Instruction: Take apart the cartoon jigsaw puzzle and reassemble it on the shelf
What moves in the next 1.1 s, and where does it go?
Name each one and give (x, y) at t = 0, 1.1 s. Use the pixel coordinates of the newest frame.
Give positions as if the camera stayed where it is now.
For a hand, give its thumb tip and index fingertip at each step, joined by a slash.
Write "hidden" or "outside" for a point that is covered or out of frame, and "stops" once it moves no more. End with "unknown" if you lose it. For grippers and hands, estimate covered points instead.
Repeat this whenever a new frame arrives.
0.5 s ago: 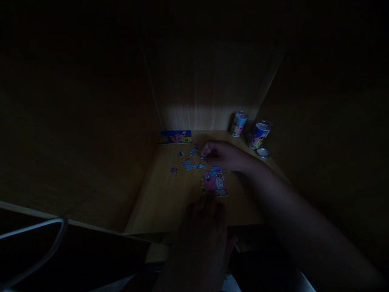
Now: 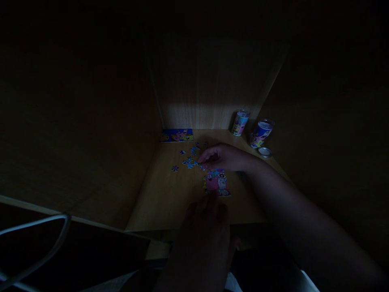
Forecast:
right hand: (204, 168)/(200, 165) (204, 175)/(202, 174)

